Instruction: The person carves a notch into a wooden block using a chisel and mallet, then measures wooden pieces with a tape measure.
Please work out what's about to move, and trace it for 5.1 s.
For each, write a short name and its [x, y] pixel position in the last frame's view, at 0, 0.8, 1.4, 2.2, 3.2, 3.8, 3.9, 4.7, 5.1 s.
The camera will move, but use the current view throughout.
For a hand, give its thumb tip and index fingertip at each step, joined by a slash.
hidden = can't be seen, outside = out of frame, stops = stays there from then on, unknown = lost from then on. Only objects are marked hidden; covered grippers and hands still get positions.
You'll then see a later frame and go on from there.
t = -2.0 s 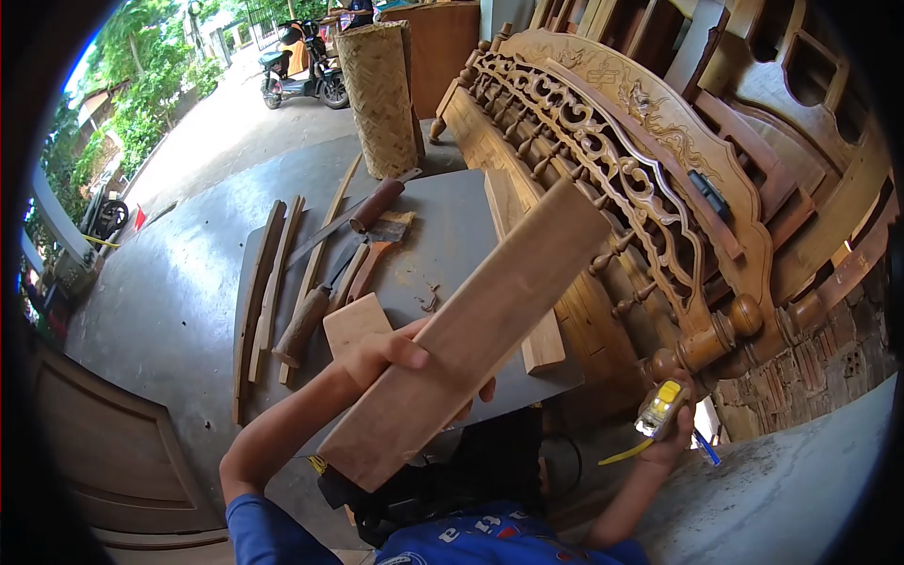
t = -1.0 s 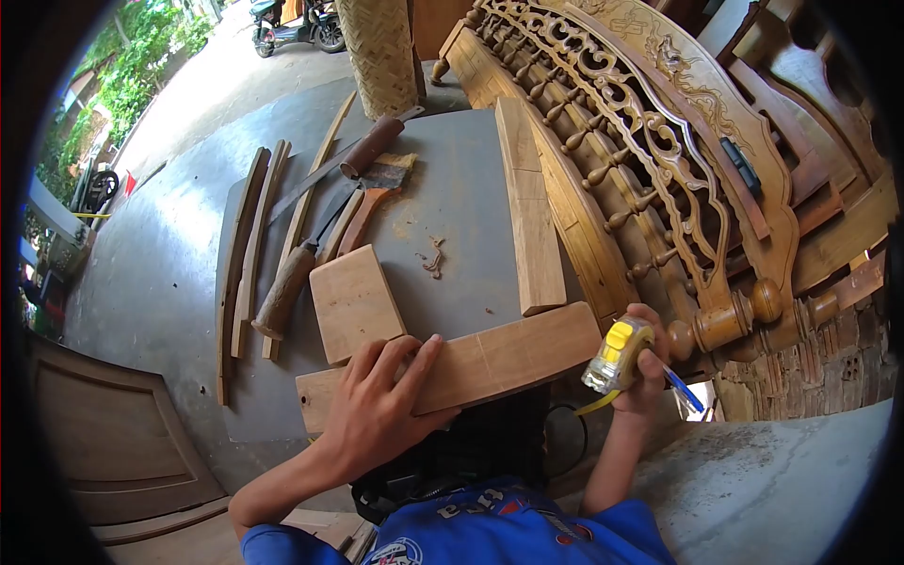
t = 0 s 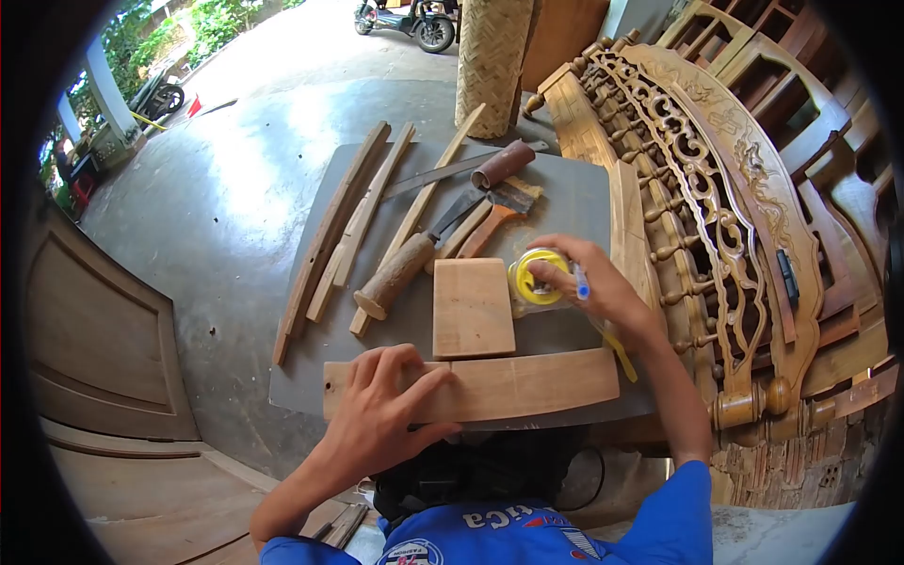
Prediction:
wide flat wooden plank: [473, 390] [446, 375] stops
blue ballpoint pen: [581, 282] [593, 358] [612, 346] [613, 368] [617, 347] [611, 355] stops
left hand: [447, 428]/[444, 376] [469, 344]/[496, 274] [476, 353]/[516, 266] [468, 420]/[492, 384] [473, 407]/[495, 369] stops
right hand: [538, 263]/[541, 253] [538, 343]/[544, 331] [575, 320]/[584, 309] [549, 350]/[584, 369] [549, 332]/[581, 350] [548, 336]/[581, 353] [547, 338]/[580, 355] [550, 350]/[584, 364] [552, 340]/[586, 359]

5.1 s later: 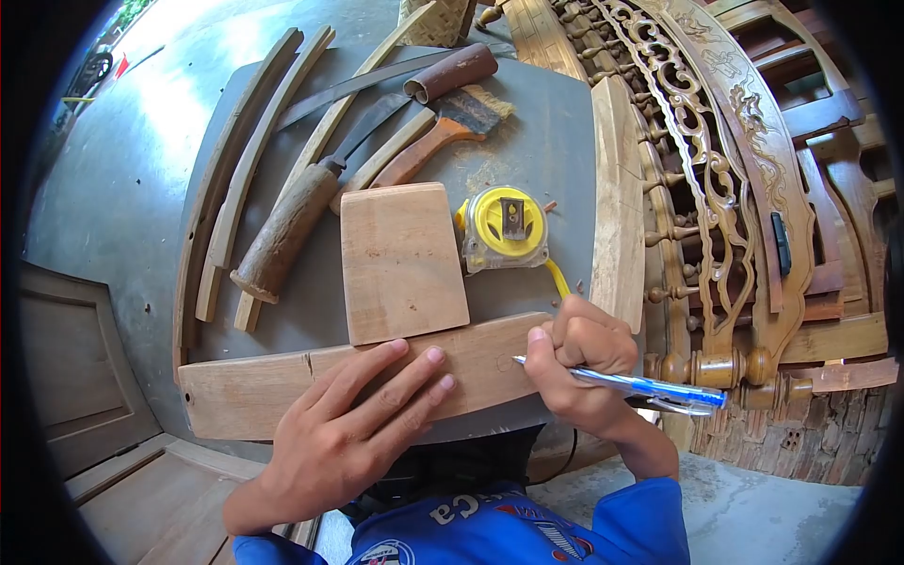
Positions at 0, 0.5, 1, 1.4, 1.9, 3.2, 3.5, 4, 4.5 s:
blue ballpoint pen: [624, 383] [617, 369] [612, 374] [611, 372] [622, 372] [545, 180] stops
wooden-handled chisel: [305, 208] [305, 208] [305, 208] [305, 208] [305, 208] hidden [108, 478] [383, 127] [547, 162]
square wooden mallet block: [404, 263] [404, 263] [404, 263] [404, 263] [404, 263] [399, 263] [419, 230] [718, 262] [683, 269]
right hand: [530, 334]/[581, 366] [528, 330]/[578, 362] [520, 332]/[571, 363] [516, 340]/[569, 364] [527, 345]/[580, 365] [404, 298]/[392, 176] [412, 227]/[438, 149] [724, 270]/[758, 228] [667, 284]/[737, 217]

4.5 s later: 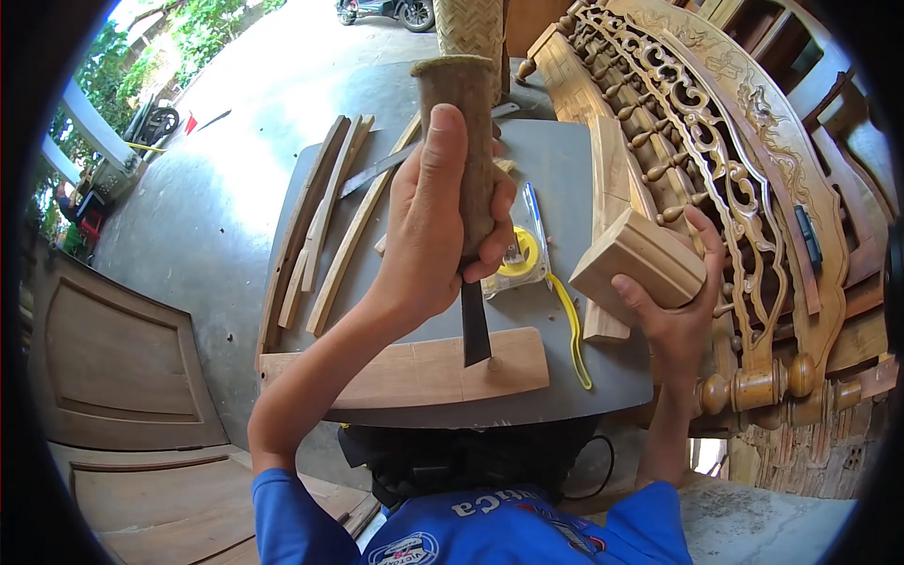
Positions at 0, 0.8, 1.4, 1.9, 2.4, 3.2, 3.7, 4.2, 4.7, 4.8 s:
wooden-handled chisel: [465, 205] [478, 211] [496, 211] [444, 212] [439, 217] [421, 241] [412, 246] [336, 296] [333, 328] [332, 332]
square wooden mallet block: [638, 268] [652, 49] [545, 31] [706, 23] [694, 58] outside outside outside outside outside
left hand: [430, 96]/[495, 156] [448, 113]/[512, 161] [497, 132]/[533, 169] [420, 119]/[471, 152] [423, 137]/[466, 162] [362, 237]/[441, 179] [364, 245]/[430, 185] [232, 278]/[311, 221] [239, 329]/[296, 272] [239, 333]/[293, 275]
right hand: [619, 282]/[689, 210] [689, 6]/outside unknown

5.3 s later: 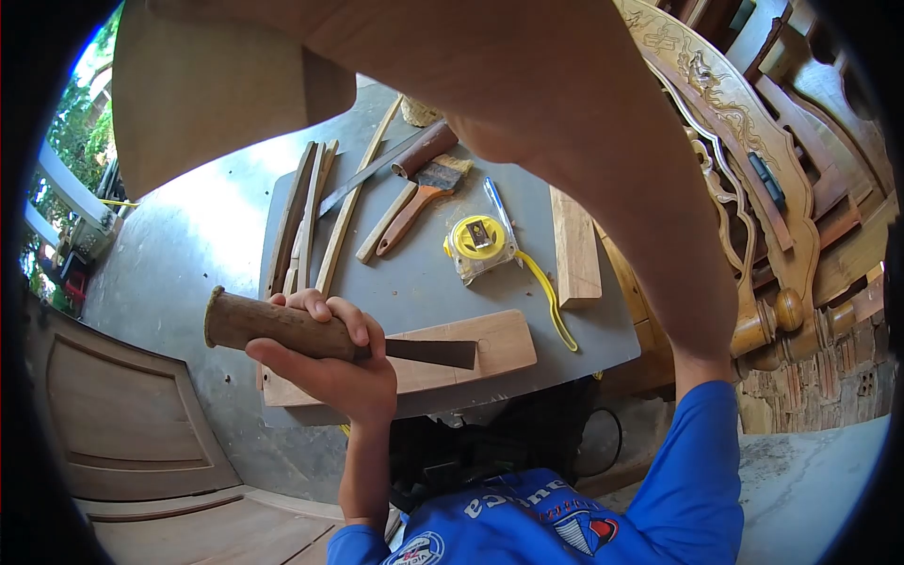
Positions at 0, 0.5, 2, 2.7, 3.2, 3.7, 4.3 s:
wooden-handled chisel: [325, 335] [325, 336] [323, 304] [374, 296] [378, 302] [372, 281] [393, 226]
square wooden mallet block: hidden hidden [86, 151] [559, 295] stops
left hand: [245, 347]/[286, 290] [245, 353]/[285, 291] [302, 267]/[301, 252] [333, 247]/[344, 239] [325, 247]/[343, 239] [335, 234]/[349, 216] [357, 163]/[383, 162]

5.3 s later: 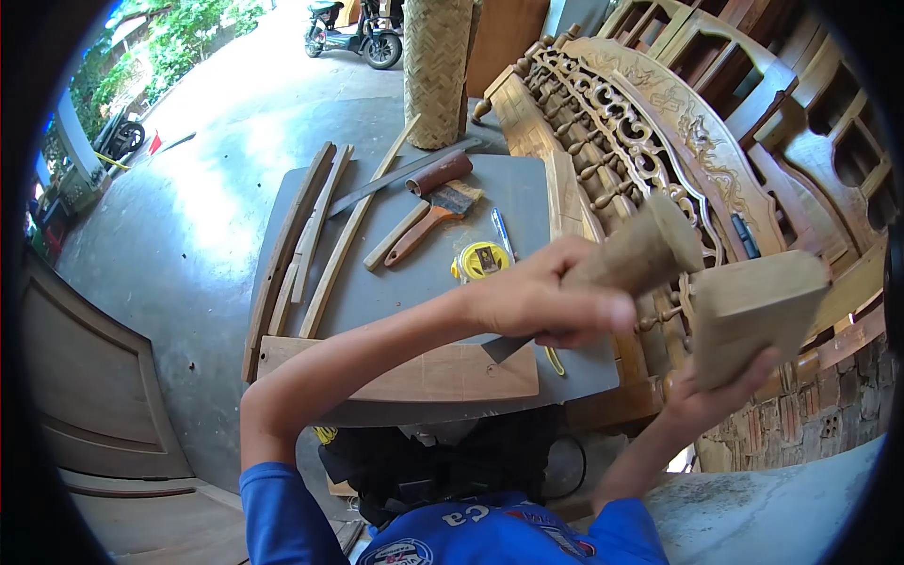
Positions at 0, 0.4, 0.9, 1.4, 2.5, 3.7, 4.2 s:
wooden-handled chisel: [600, 282] [628, 334] [629, 336] [623, 328] [599, 277] [572, 262] [582, 253]
square wooden mallet block: [756, 318] [847, 302] [819, 287] [813, 267] [801, 261] [788, 129] [828, 204]
left hand: [617, 298]/[596, 321] [648, 385]/[660, 348] [640, 386]/[665, 359] [642, 373]/[654, 345] [614, 325]/[619, 302] [591, 312]/[611, 290] [596, 301]/[611, 273]
right hand: [750, 352]/[765, 336] [864, 337]/[873, 303] [859, 340]/[877, 304] unknown

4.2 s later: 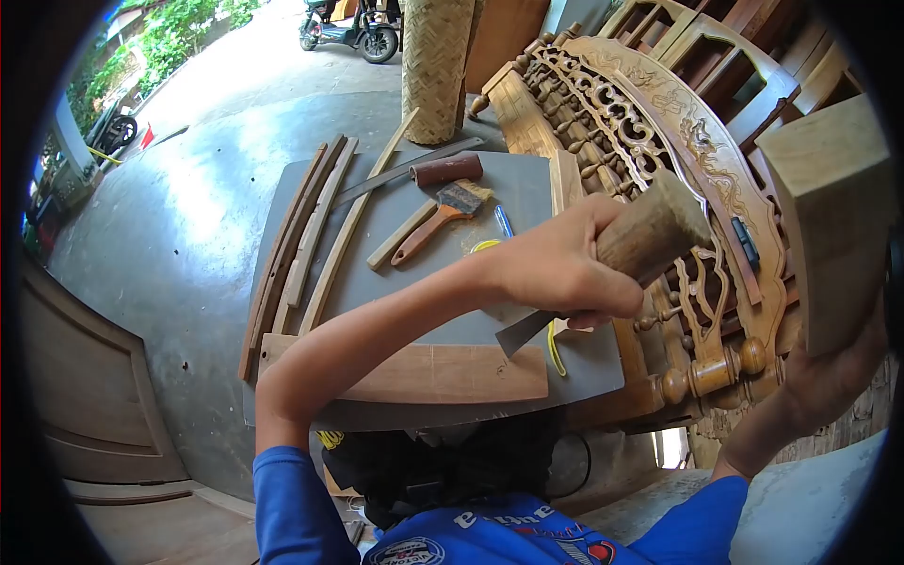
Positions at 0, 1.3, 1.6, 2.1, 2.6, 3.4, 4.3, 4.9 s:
wooden-handled chisel: [614, 261] [613, 274] [616, 285] [634, 313] [615, 312] [288, 159] [286, 194] [290, 197]
square wooden mallet block: [833, 219] [840, 164] [868, 198] [862, 274] [837, 246] [649, 267] [612, 283] [603, 284]
left hand: [629, 309]/[640, 281] [623, 325]/[629, 300] [626, 333]/[628, 309] [634, 360]/[649, 338] [633, 358]/[651, 332] [316, 135]/[304, 154] [299, 171]/[277, 190] [298, 181]/[276, 183]

